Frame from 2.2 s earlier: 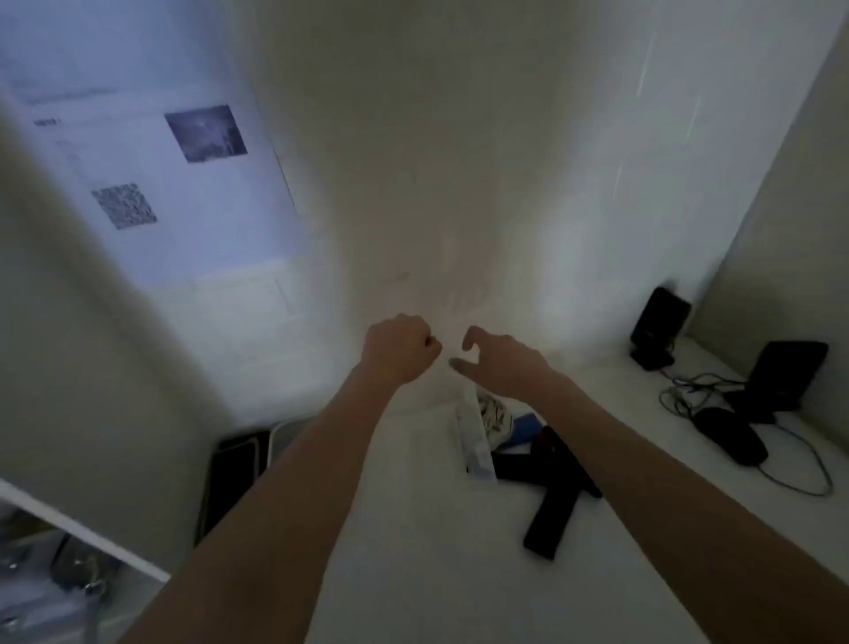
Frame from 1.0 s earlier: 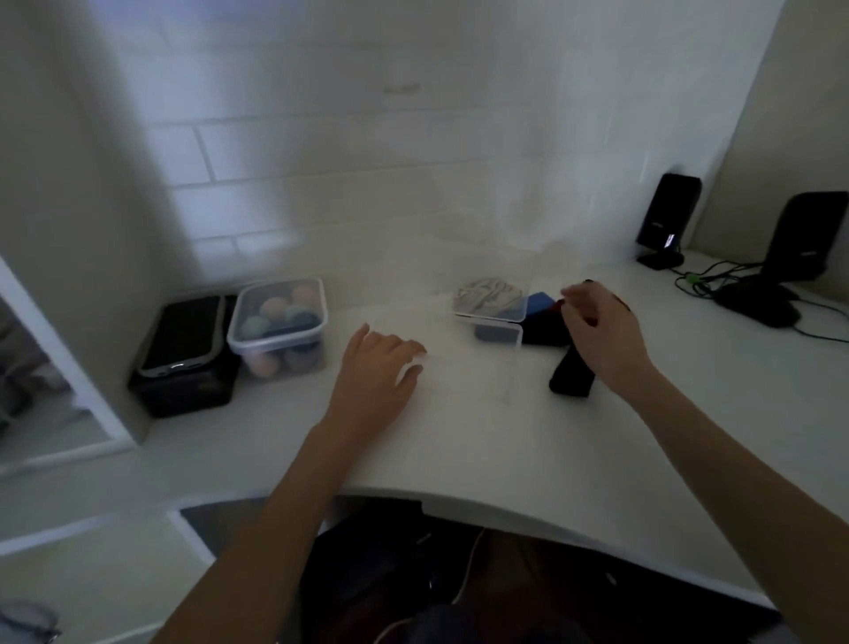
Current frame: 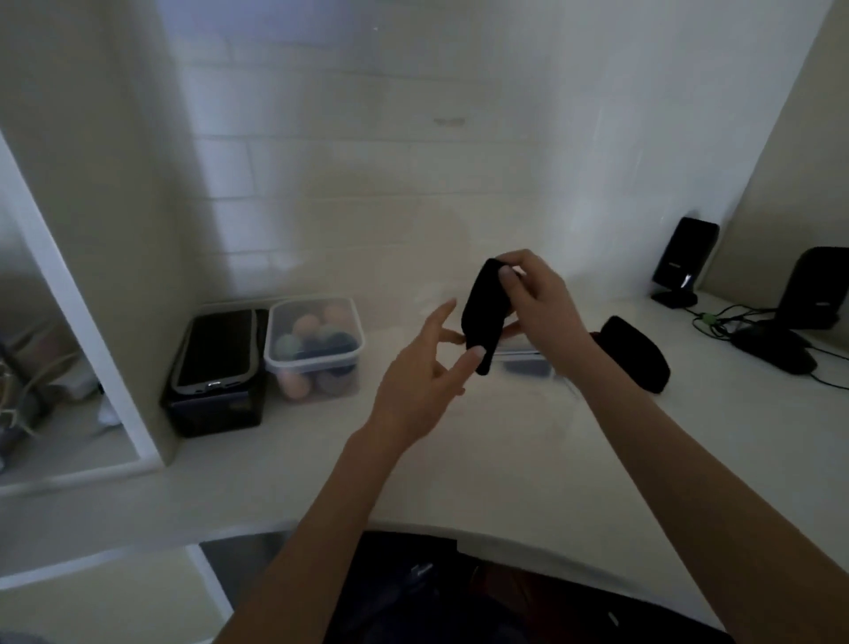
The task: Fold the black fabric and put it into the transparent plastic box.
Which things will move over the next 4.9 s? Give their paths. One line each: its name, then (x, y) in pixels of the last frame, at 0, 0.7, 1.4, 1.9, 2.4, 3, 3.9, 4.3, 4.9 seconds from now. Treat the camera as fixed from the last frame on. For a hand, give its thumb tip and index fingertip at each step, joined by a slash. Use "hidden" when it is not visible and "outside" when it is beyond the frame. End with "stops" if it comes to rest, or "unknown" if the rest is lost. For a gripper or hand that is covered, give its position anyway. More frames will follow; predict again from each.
black fabric band: (486, 312) (459, 298) (440, 299) (450, 303) (457, 300) (496, 365) (455, 432) (448, 420) (463, 405)
black fabric band: (582, 358) (582, 358) (582, 358) (582, 358) (582, 358) (582, 358) (582, 358) (582, 358) (551, 362)
left hand: (481, 344)/(458, 299) (460, 333)/(428, 341) (432, 297)/(443, 285) (444, 303)/(460, 286) (463, 319)/(460, 287) (491, 403)/(467, 352) (425, 395)/(438, 380) (410, 397)/(423, 381) (402, 392)/(417, 380)
right hand: (502, 266)/(492, 270) (456, 307)/(448, 275) (443, 303)/(435, 299) (446, 293)/(455, 308) (454, 298)/(454, 277) (479, 358)/(488, 351) (450, 432)/(427, 412) (444, 420)/(425, 393) (541, 372)/(531, 355)

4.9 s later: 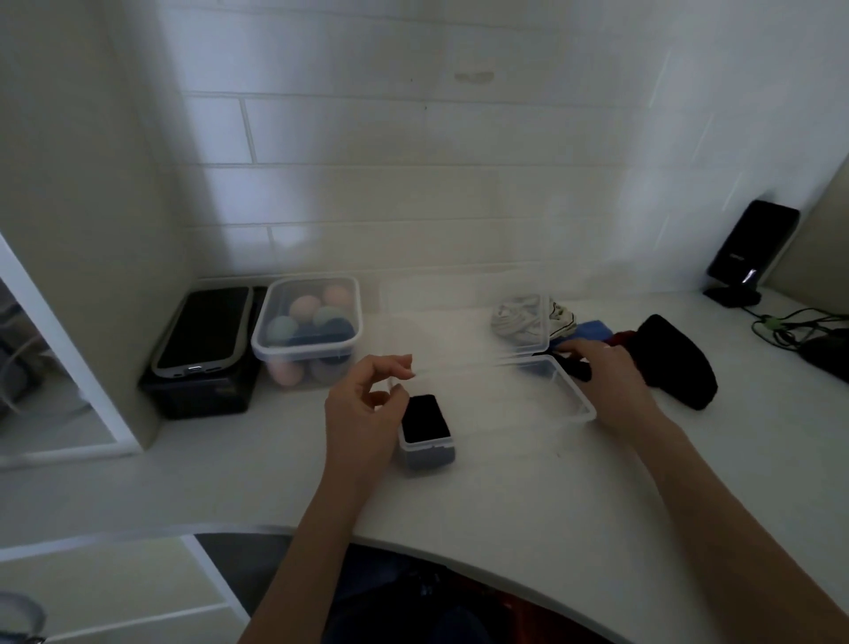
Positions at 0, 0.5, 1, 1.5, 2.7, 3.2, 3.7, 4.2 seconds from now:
black fabric band: (573, 364) (544, 329) (498, 341) (521, 324) (497, 350) (496, 351) (475, 341) (510, 347)
left hand: (396, 390)/(410, 380) (405, 393)/(429, 373) (486, 353)/(491, 329) (490, 318)/(476, 356) (479, 364)/(489, 323) (487, 357)/(483, 329) (489, 347)/(488, 326) (504, 350)/(521, 340)
right hand: (561, 374)/(551, 354) (548, 300)/(535, 294) (491, 333)/(489, 313) (507, 325)/(514, 304) (501, 330)/(486, 335) (495, 338)/(503, 339) (485, 379)/(482, 363) (520, 319)/(519, 338)

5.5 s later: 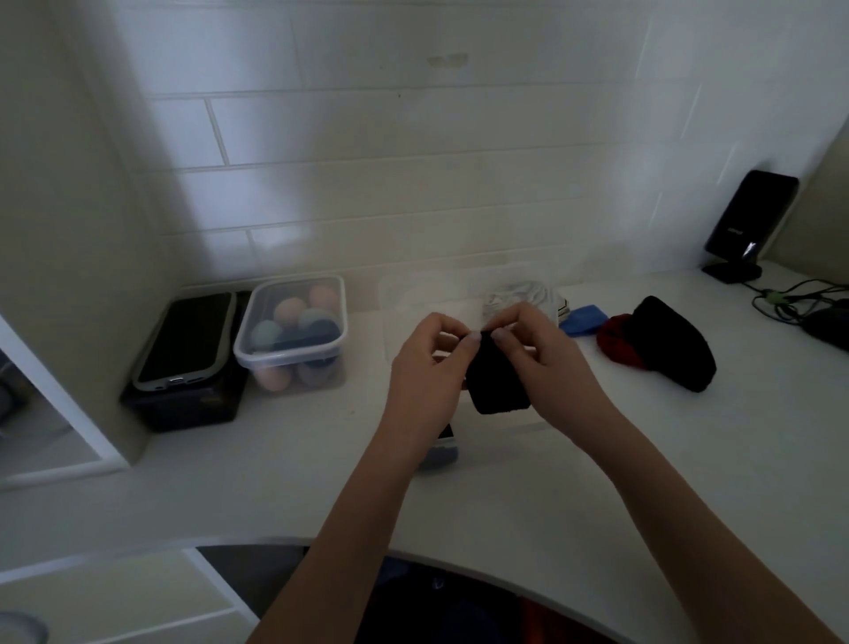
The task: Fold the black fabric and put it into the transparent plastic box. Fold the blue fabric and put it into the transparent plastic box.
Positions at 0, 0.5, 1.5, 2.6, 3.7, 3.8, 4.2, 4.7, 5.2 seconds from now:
black fabric band: (497, 376) (475, 413) (467, 435) (492, 450) stops
black fabric band: (674, 343) (674, 343) (674, 343) (622, 336) (552, 353) (558, 363) (551, 365) (551, 326) (499, 352)
left hand: (478, 332)/(475, 340) (427, 360)/(434, 351) (446, 408)/(460, 404) (445, 374)/(460, 369) (530, 355)/(563, 342) (533, 364)/(566, 349) (549, 363)/(562, 349) (504, 316)/(509, 346) (496, 323)/(512, 328)
right hand: (494, 329)/(484, 332) (470, 384)/(483, 381) (461, 429)/(441, 404) (603, 350)/(616, 316) (556, 327)/(561, 273) (552, 327)/(563, 279) (561, 314)/(548, 292) (539, 346)/(547, 316) (505, 386)/(486, 353)

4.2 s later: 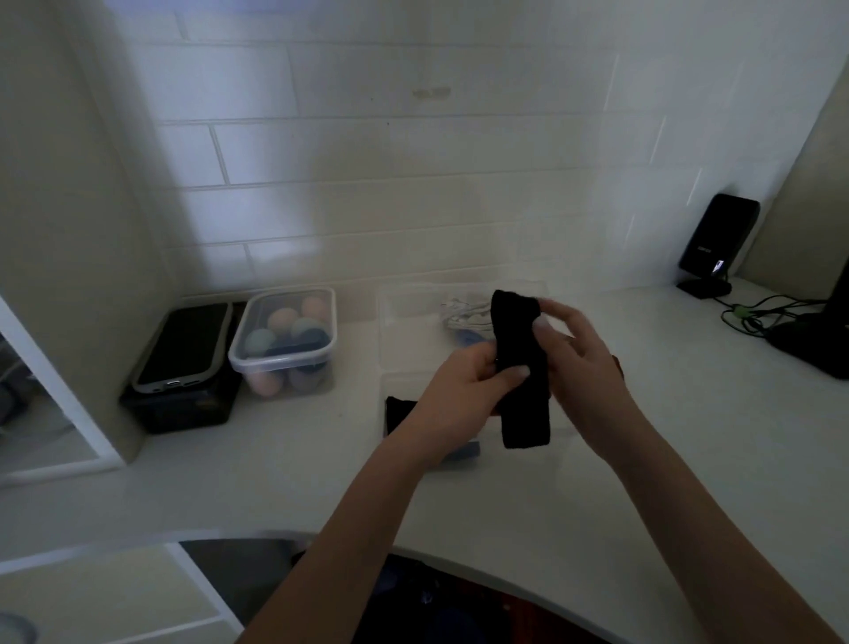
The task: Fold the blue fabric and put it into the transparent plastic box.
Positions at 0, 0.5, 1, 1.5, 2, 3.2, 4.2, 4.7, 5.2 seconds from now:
black fabric band: (520, 368) (518, 331) (473, 355) (504, 344) (496, 355) (511, 385) (486, 422) (486, 435) (484, 434)
left hand: (521, 367)/(533, 354) (479, 324)/(484, 351) (472, 330)/(487, 334) (486, 360)/(509, 337) (484, 339)/(503, 335) (509, 339)/(505, 357) (467, 404)/(470, 404) (465, 416)/(482, 414) (445, 407)/(478, 414)
right hand: (528, 321)/(520, 303) (510, 351)/(515, 322) (480, 388)/(463, 357) (500, 338)/(504, 337) (487, 360)/(507, 348) (515, 330)/(518, 361) (475, 394)/(500, 397) (492, 441)/(467, 420) (481, 438)/(468, 419)

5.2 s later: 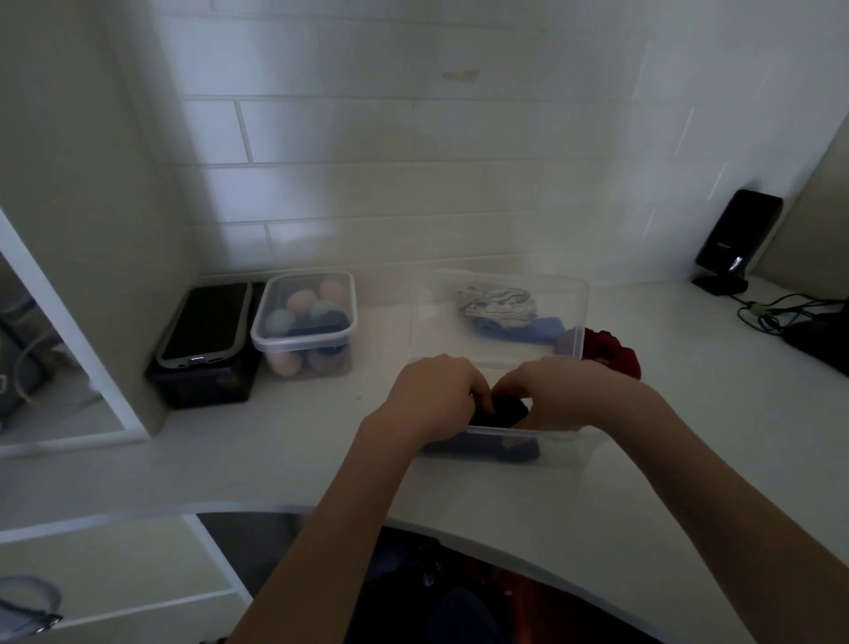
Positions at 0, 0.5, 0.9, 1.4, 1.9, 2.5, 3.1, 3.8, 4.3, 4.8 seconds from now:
blue fabric band: (521, 329) (521, 329) (521, 329) (559, 291) (604, 259) (554, 317) (511, 344) (510, 342) (537, 377) (551, 426)
left hand: (466, 392)/(497, 401) (448, 378)/(482, 377) (448, 373)/(471, 374) (448, 370)/(474, 370) (529, 329)/(525, 318) (502, 324)/(529, 328) (495, 320)/(504, 311) (517, 353)/(500, 304) (517, 380)/(521, 362) (517, 408)/(531, 398)
right hand: (500, 424)/(486, 405) (580, 321)/(572, 305) (560, 349)/(562, 339) (579, 276)/(587, 270) (626, 236)/(633, 208) (577, 276)/(577, 255) (521, 323)/(503, 308) (541, 318)/(528, 324) (528, 334)/(509, 346) (540, 388)/(540, 383)

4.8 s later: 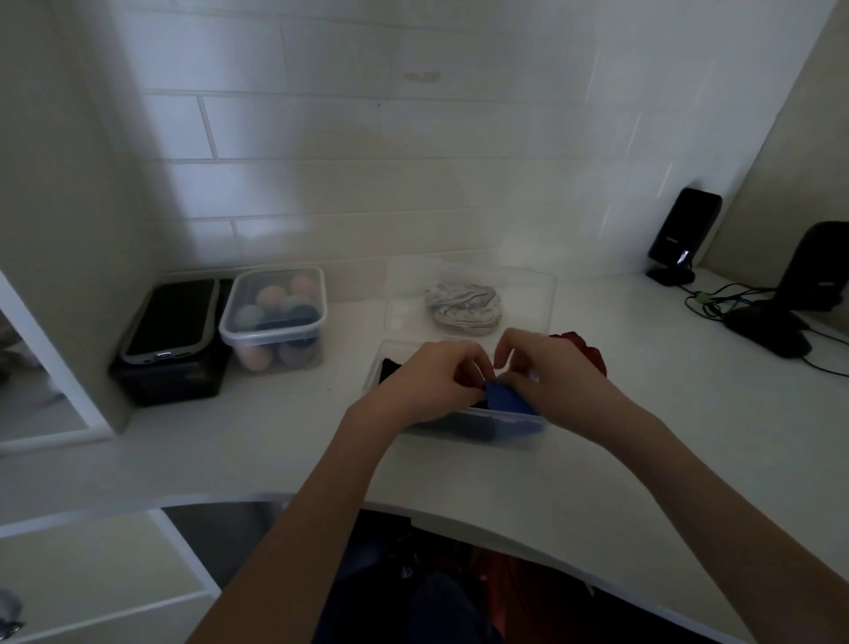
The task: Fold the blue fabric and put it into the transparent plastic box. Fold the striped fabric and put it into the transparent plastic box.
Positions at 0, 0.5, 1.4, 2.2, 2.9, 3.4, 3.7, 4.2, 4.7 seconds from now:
white striped fabric: (463, 307) (463, 307) (463, 307) (464, 306) (533, 267) (477, 254) (438, 248) (479, 273) (435, 302)
left hand: (482, 392)/(494, 381) (482, 384)/(494, 382) (479, 383)/(459, 407) (434, 359)/(447, 354) (455, 362)/(462, 345) (485, 359)/(472, 334) (500, 375)/(470, 325) (469, 335)/(471, 310) (426, 282)/(403, 235)
right hand: (502, 372)/(502, 367) (503, 405)/(499, 394) (492, 402)/(485, 396) (492, 329)/(490, 315) (549, 217)/(537, 238) (501, 210)/(492, 236) (463, 209)/(455, 241) (527, 222)/(504, 238) (446, 323)/(441, 312)

